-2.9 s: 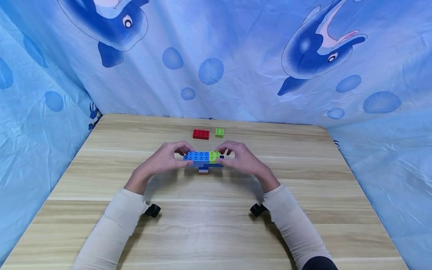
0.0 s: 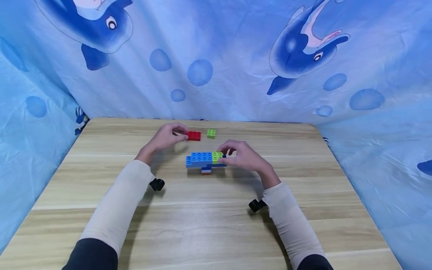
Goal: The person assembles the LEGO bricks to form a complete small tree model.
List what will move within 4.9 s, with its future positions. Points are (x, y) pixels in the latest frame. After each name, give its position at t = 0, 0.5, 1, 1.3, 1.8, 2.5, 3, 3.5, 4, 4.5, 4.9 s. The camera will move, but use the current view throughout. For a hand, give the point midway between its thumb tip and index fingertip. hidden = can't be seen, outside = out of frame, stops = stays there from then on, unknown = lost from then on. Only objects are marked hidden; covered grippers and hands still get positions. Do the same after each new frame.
red rectangular LEGO brick: (193, 136) (193, 135) (193, 135) (192, 136) (189, 136) (204, 150) (207, 154) stops
left hand: (183, 134) (183, 135) (182, 135) (182, 136) (178, 138) (193, 151) (196, 155) stops

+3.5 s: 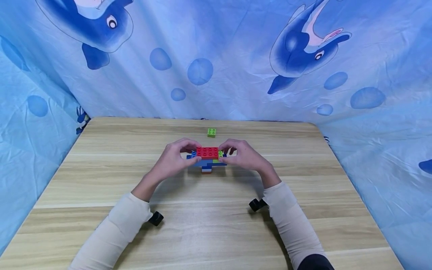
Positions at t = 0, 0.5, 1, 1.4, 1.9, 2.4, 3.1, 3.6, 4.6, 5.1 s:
blue and green LEGO tree model: (207, 164) (206, 163) (207, 164) (207, 163) (206, 163) (206, 164) (199, 165) (190, 169) (189, 169) (194, 169)
red rectangular LEGO brick: (207, 153) (207, 153) (207, 153) (207, 153) (208, 153) (207, 153) (200, 156) (190, 159) (190, 159) (195, 159)
left hand: (196, 153) (196, 154) (196, 154) (196, 153) (196, 154) (196, 154) (187, 157) (177, 160) (177, 160) (182, 160)
right hand: (214, 157) (211, 153) (211, 153) (212, 154) (211, 154) (211, 153) (214, 133) (210, 129) (209, 133) (215, 132)

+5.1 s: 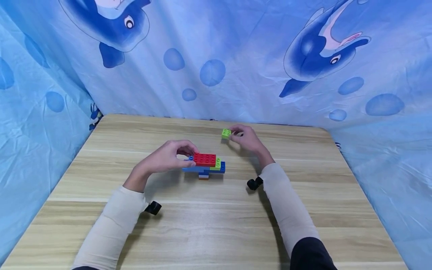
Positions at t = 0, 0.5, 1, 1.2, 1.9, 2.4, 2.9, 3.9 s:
blue and green LEGO tree model: (204, 170) (213, 169) (217, 167) (218, 167) (218, 167) (218, 167) (218, 167) (218, 159)
red rectangular LEGO brick: (205, 160) (214, 159) (218, 159) (218, 160) (219, 160) (219, 161) (219, 161) (219, 148)
lime green square LEGO brick: (226, 134) (232, 139) (224, 152) (222, 154) (220, 154) (221, 154) (221, 154) (220, 141)
left hand: (193, 160) (202, 159) (207, 158) (207, 158) (211, 154) (212, 155) (212, 155) (209, 145)
right hand: (225, 134) (231, 139) (223, 151) (221, 154) (218, 155) (219, 155) (219, 155) (220, 144)

